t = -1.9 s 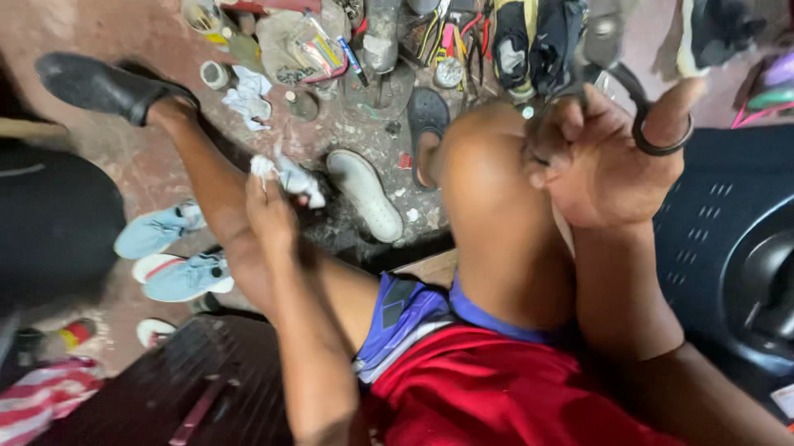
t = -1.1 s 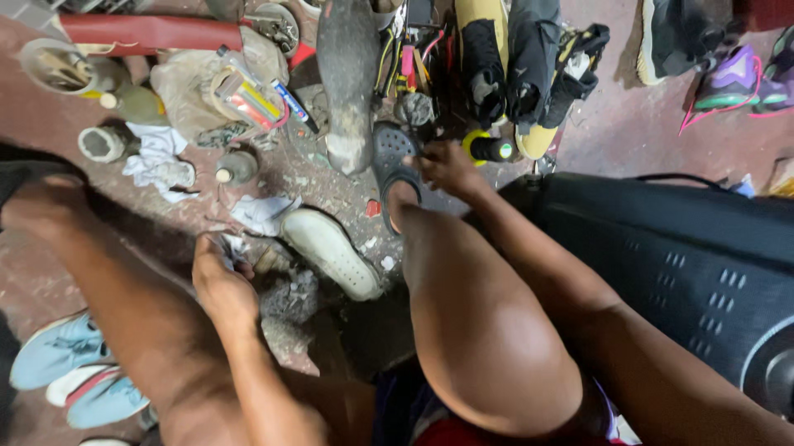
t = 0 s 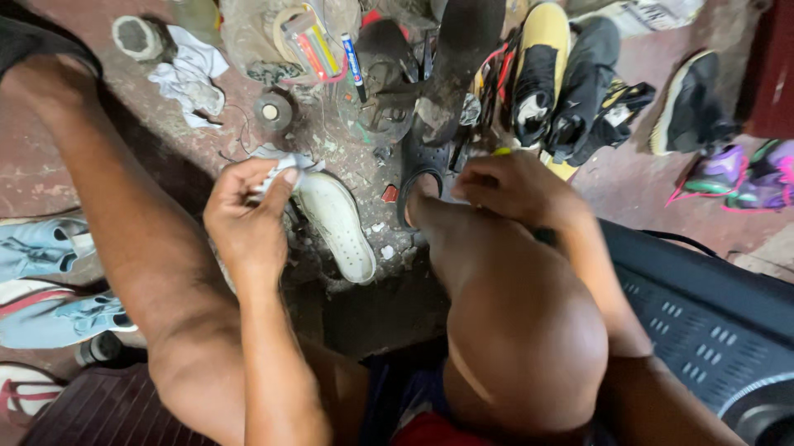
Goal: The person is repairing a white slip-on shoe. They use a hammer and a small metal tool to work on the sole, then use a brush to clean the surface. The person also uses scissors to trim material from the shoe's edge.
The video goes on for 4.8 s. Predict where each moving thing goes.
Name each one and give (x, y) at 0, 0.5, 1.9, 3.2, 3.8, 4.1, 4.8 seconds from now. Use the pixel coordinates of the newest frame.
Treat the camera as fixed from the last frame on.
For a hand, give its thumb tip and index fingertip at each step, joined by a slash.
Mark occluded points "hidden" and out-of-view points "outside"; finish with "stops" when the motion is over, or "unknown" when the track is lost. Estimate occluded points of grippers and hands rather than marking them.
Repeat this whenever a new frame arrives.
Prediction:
small white cloth scrap: (278, 173) (408, 276) (381, 241) (399, 186) (345, 152) hidden hidden
small clear glass bottle: (273, 113) (273, 113) hidden (297, 128) (334, 148) (334, 153) (342, 151)
small white bottle cap: (269, 111) (269, 111) hidden (299, 125) hidden hidden hidden
left hand: (292, 174)/(275, 166) (403, 254)/(402, 225) (292, 226)/(251, 215) (318, 133)/(277, 100) (337, 170)/(331, 126) (338, 178)/(329, 127) (337, 168)/(338, 125)
right hand: (465, 191)/(469, 185) (415, 326)/(377, 281) (363, 253)/(358, 230) (401, 190)/(394, 184) (342, 162)/(350, 142) (345, 165)/(351, 150) (346, 178)/(351, 160)

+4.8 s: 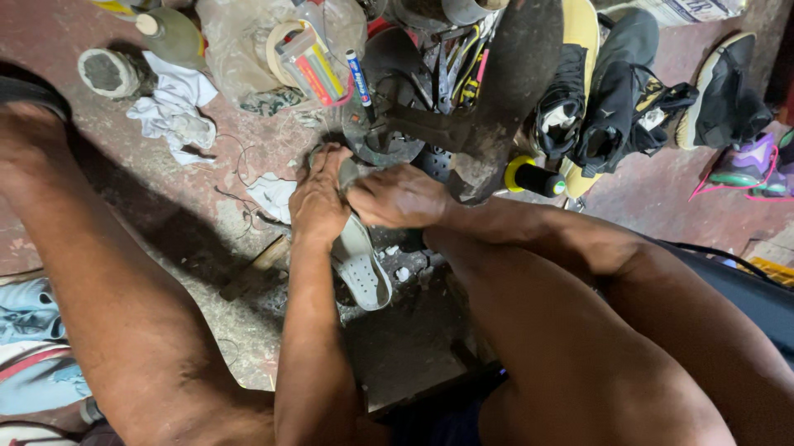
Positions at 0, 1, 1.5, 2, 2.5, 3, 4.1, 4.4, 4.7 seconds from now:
small white cloth scrap: hidden hidden (428, 185) (401, 188) (392, 193) hidden (402, 200) stops
small clear glass bottle: (347, 173) (338, 179) (345, 180) (377, 195) (372, 193) (379, 220) (386, 240) stops
left hand: (343, 193)/(343, 147) (350, 202)/(334, 155) (358, 202)/(338, 161) (401, 205)/(371, 173) (400, 193)/(354, 176) (401, 236)/(366, 205) (409, 254)/(372, 214) (408, 253)/(376, 226) (408, 253)/(371, 215)
right hand: (356, 214)/(361, 195) (423, 155)/(427, 148) (420, 190)/(419, 181) (406, 187)/(399, 184) (403, 194)/(398, 184) (401, 191)/(396, 172) (401, 197)/(392, 196) (397, 189)/(391, 190) (398, 190)/(390, 191)

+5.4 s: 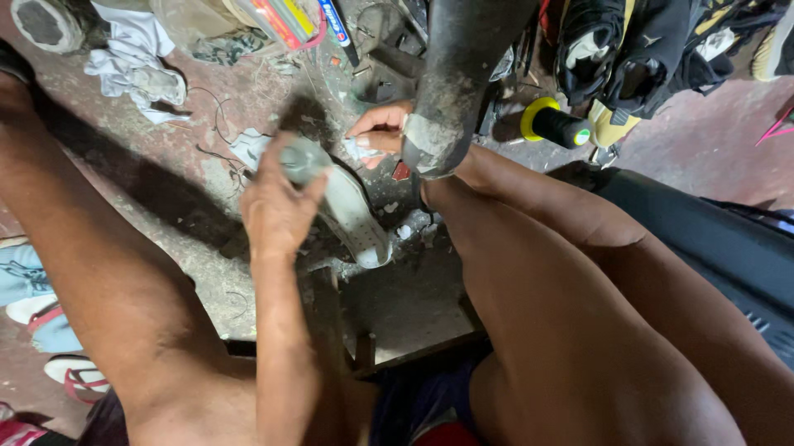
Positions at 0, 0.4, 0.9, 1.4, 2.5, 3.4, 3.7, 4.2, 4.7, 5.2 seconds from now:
small white cloth scrap: (359, 147) (367, 161) (378, 164) (451, 157) outside hidden hidden hidden hidden outside
small clear glass bottle: (303, 161) (237, 113) (213, 102) stops
white shoe sole: (349, 213) (349, 213) (349, 213) (340, 221) outside outside outside outside outside outside
left hand: (324, 181)/(283, 138) (272, 125)/(214, 101) (268, 159)/(252, 167) (352, 223)/(331, 229) outside outside/(111, 386) outside/(108, 352) outside/(163, 364) outside/(161, 388) outside/(157, 393)
right hand: (360, 140)/(350, 139) (371, 153)/(360, 153) (386, 156)/(371, 151) (463, 153)/(456, 155) outside outside outside outside outside outside

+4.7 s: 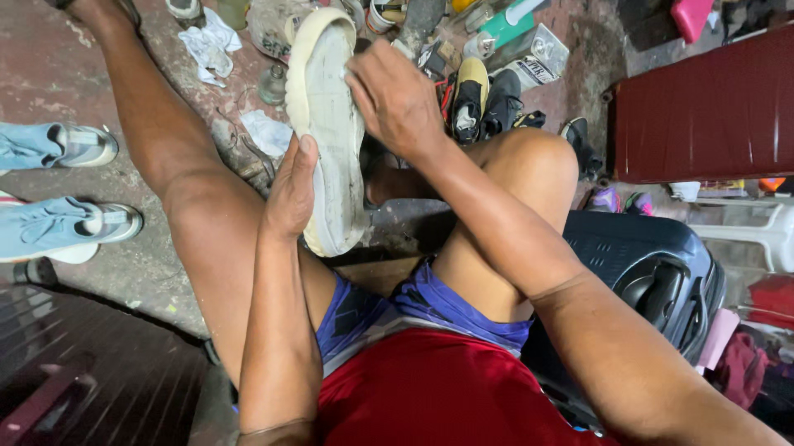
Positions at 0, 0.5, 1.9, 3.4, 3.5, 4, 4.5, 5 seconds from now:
small white cloth scrap: hidden (349, 139) (334, 174) hidden hidden hidden hidden hidden
white shoe sole: (328, 131) (329, 141) (303, 119) (279, 123) (293, 123) (308, 132) (314, 124) (299, 131)
left hand: (306, 141)/(319, 110) (315, 142)/(318, 109) (273, 126)/(291, 108) (218, 138)/(285, 105) (224, 139)/(274, 111) (252, 138)/(299, 111) (253, 137)/(318, 116) (231, 127)/(299, 103)
right hand: (352, 94)/(357, 86) (346, 116)/(346, 106) (342, 197)/(345, 192) (294, 200)/(287, 187) (283, 167)/(280, 152) (293, 158)/(295, 146) (308, 196)/(308, 185) (303, 210)/(306, 199)

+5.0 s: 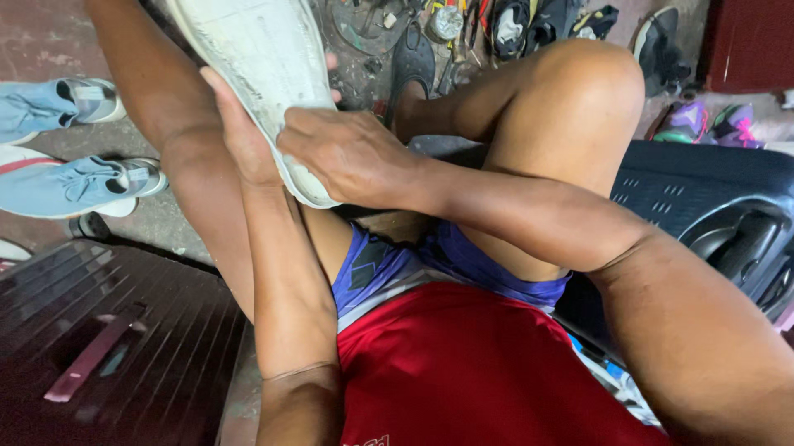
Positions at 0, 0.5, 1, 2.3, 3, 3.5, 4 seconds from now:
small white cloth scrap: hidden hidden (329, 140) hidden (303, 69) outside hidden
white shoe sole: (267, 74) (289, 71) (252, 81) (301, 83) (337, 111) (360, 117) (347, 112)
left hand: (201, 74)/(282, 33) (192, 90)/(280, 52) (87, 93)/(165, 9) (225, 64)/(288, 27) (265, 69)/(323, 55) (293, 78)/(370, 66) (279, 76)/(357, 70)
right hand: (297, 168)/(299, 155) (344, 143)/(343, 141) (334, 151)/(324, 139) (310, 168)/(302, 158) (302, 88)/(302, 71) (320, 6)/outside (355, 32)/(355, 5)

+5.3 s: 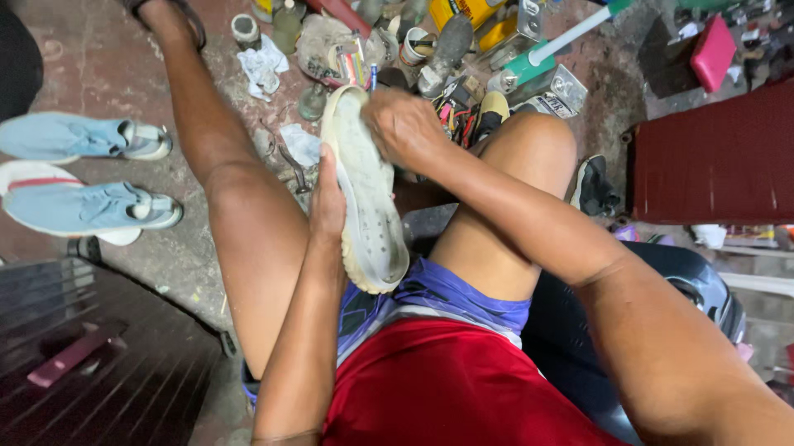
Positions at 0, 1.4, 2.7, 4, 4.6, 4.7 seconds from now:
white shoe sole: (363, 188) (349, 123) (292, 141) (350, 116) (352, 112) (348, 110)
left hand: (318, 150)/(370, 152) (293, 105)/(329, 71) (233, 113)/(302, 83) (336, 72)/(338, 81) (333, 74)/(341, 80) (326, 73)/(335, 74)
right hand: (374, 137)/(371, 125) (409, 191)/(410, 179) (551, 124)/(556, 116) (427, 127)/(437, 118) (427, 122)/(441, 117) (437, 121)/(449, 115)

